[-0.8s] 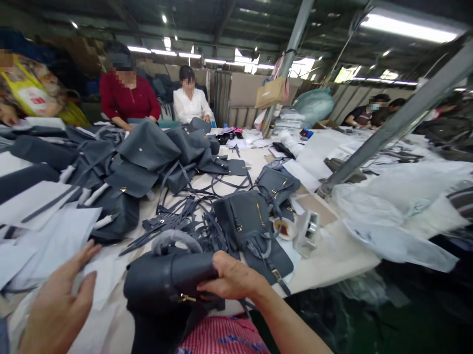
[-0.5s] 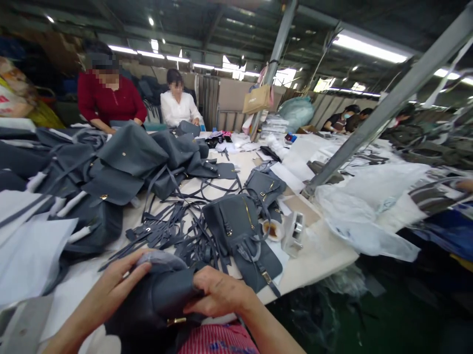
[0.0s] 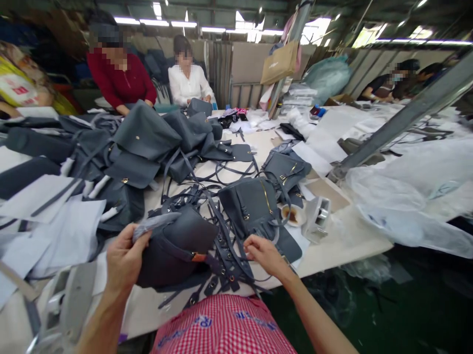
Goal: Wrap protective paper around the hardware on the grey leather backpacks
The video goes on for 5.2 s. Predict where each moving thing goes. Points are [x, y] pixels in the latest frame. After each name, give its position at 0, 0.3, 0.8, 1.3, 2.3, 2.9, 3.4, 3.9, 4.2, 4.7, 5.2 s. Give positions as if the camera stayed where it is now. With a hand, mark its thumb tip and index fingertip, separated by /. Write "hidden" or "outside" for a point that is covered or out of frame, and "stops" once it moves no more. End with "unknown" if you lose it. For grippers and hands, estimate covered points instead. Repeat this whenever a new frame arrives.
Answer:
grey leather backpack with wrapped handle: [176, 248] [176, 250] [160, 259] [141, 277] [137, 268] [141, 267] [146, 262] [150, 259] stops
grey leather tag with gold ring: hidden [227, 261] [233, 250] [170, 278] [148, 252] [138, 262] [146, 261] [148, 261] [148, 262] [148, 261] [152, 259]
left hand: [148, 231]/[143, 242] [149, 234]/[143, 247] [136, 237]/[147, 241] [131, 241]/[141, 241] [132, 262]/[128, 260] [141, 273]/[138, 277] [150, 272]/[144, 271] [152, 268]/[147, 271] [153, 268]/[147, 270] [151, 278]/[148, 265] [148, 272]/[156, 272]
right hand: [248, 248]/[243, 252] [231, 279]/[229, 275] [224, 253]/[224, 251] [150, 255]/[133, 263] [150, 262]/[168, 250] [141, 270]/[150, 263] [148, 267]/[153, 250] [143, 269]/[156, 258] [145, 271]/[156, 260] [145, 267]/[162, 258] [149, 268]/[157, 264]

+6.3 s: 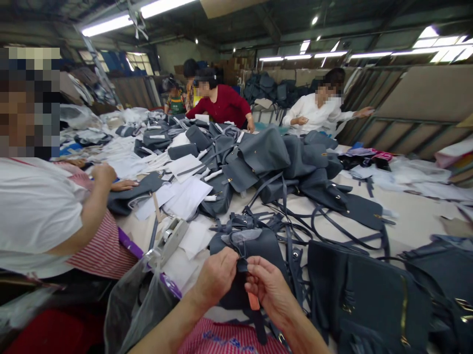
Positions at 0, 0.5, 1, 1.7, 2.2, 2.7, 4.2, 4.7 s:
grey leather backpack with wrapped handle: [250, 265] [251, 271] [263, 272] [261, 246] [268, 248] [276, 250] [253, 252] [247, 249]
grey leather tag with gold ring: [242, 265] [236, 275] [244, 302] [244, 253] [250, 250] [256, 255] [244, 253] [230, 250]
white protective paper sheet: hidden hidden hidden outside outside outside [255, 313] [242, 288]
left hand: [232, 260]/[237, 263] [229, 247]/[232, 246] [249, 253]/[249, 257] [259, 239]/[250, 244] [265, 241]/[254, 246] [268, 234]/[254, 238] [249, 235]/[242, 236] [241, 233]/[236, 236]
right hand: [245, 267]/[248, 266] [240, 287]/[232, 282] [251, 319]/[240, 323] [297, 323]/[294, 332] outside outside [258, 297]/[254, 268] [255, 259]/[251, 247]

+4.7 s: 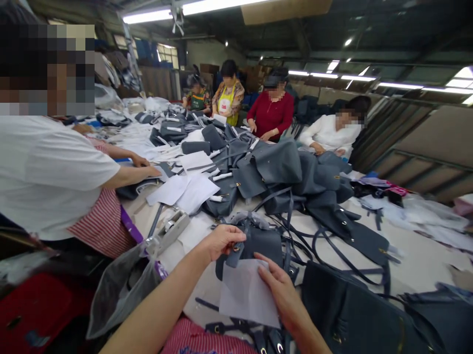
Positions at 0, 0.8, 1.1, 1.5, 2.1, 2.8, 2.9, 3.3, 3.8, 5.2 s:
grey leather backpack with wrapped handle: [253, 256] [251, 265] [251, 268] [248, 266] [254, 269] [251, 265] [251, 266] [251, 265] [252, 267] [253, 272]
grey leather tag with gold ring: [235, 253] [240, 275] [243, 279] [248, 284] [251, 288] [251, 280] [252, 277] [252, 275] [253, 279] hidden
white protective paper sheet: [248, 292] [241, 280] [242, 284] [241, 288] [248, 290] [252, 277] [254, 274] [257, 273] [255, 281] [241, 275]
left hand: [249, 239]/[242, 240] [242, 257]/[238, 256] [237, 258]/[232, 258] [238, 260]/[241, 264] [244, 254]/[243, 250] [253, 254]/[248, 252] [252, 253]/[248, 249] [252, 252]/[246, 247] [251, 254]/[247, 250] [240, 252]/[240, 252]
right hand: [258, 267]/[254, 255] [249, 267]/[263, 245] [245, 266]/[263, 245] [249, 269]/[264, 245] [251, 272]/[265, 245] [254, 268]/[264, 246] [258, 267]/[259, 254] [271, 261]/[255, 265] [254, 263]/[246, 268] [243, 261]/[249, 272]

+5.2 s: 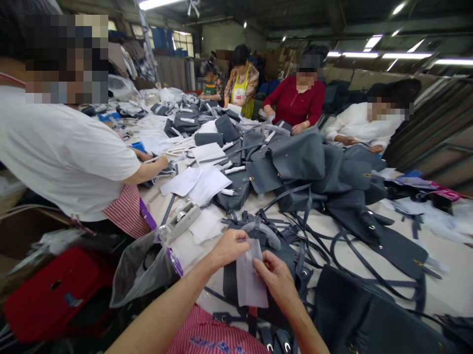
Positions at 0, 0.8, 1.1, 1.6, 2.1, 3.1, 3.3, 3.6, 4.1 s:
grey leather backpack with wrapped handle: [262, 270] [258, 272] [259, 272] [258, 272] [258, 270] [257, 278] [258, 277] [258, 278] [254, 281]
white protective paper sheet: [251, 275] [257, 278] [256, 283] [261, 284] [256, 275] [261, 270] [258, 271] [257, 273] [260, 283]
left hand: [250, 248]/[250, 249] [254, 245]/[252, 256] [256, 255]/[257, 253] [258, 259]/[260, 260] [263, 248]/[256, 251] [259, 252]/[253, 250] [260, 251]/[253, 251] [258, 248]/[248, 248] [256, 250]/[256, 251]
right hand: [253, 258]/[259, 270] [256, 258]/[261, 272] [256, 260]/[257, 265] [257, 261]/[251, 259] [250, 275]/[250, 270] [263, 251]/[261, 260] [261, 252]/[258, 253] [257, 252]/[249, 253] [252, 254]/[251, 262]

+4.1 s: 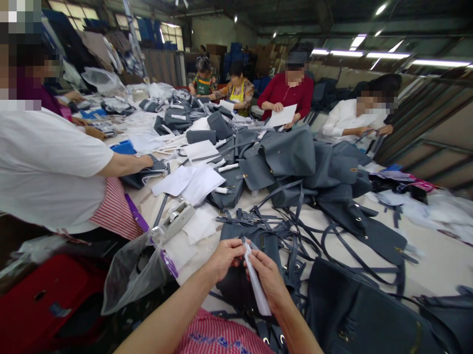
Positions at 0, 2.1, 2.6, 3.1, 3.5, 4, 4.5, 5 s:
grey leather backpack with wrapped handle: [250, 279] [259, 277] [262, 279] [265, 282] [258, 274] [248, 265] [249, 268] [249, 272]
white protective paper sheet: [256, 281] [242, 262] [243, 266] [245, 269] [235, 283] [227, 285] [225, 288] [225, 290]
left hand: [251, 248]/[251, 248] [250, 237]/[254, 240] unknown

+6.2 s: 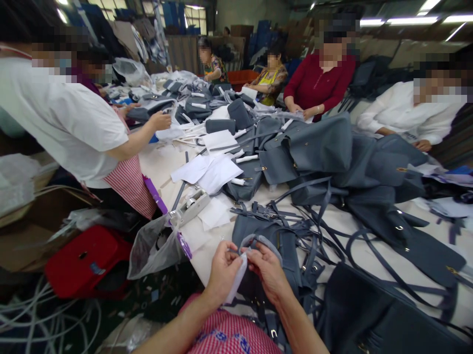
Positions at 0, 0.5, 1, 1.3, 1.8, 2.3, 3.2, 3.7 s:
grey leather backpack with wrapped handle: [262, 262] [263, 262] [264, 263] [264, 263] [264, 263] [267, 262] [298, 286] [361, 310]
white protective paper sheet: [237, 278] [237, 280] [242, 269] [234, 279] [240, 286] [247, 281] [274, 286] [344, 306]
left hand: [242, 260]/[243, 254] [242, 260]/[245, 259] [242, 262]/[252, 265] [240, 249]/[240, 257] [252, 270]/[248, 262] [249, 247]/[253, 240] [315, 233]/[289, 239] [380, 231]/[338, 234]
right hand: [246, 251]/[247, 243] [245, 251]/[245, 244] [249, 248]/[248, 246] [247, 254]/[246, 244] [247, 253]/[247, 249] [263, 270]/[260, 260] unknown

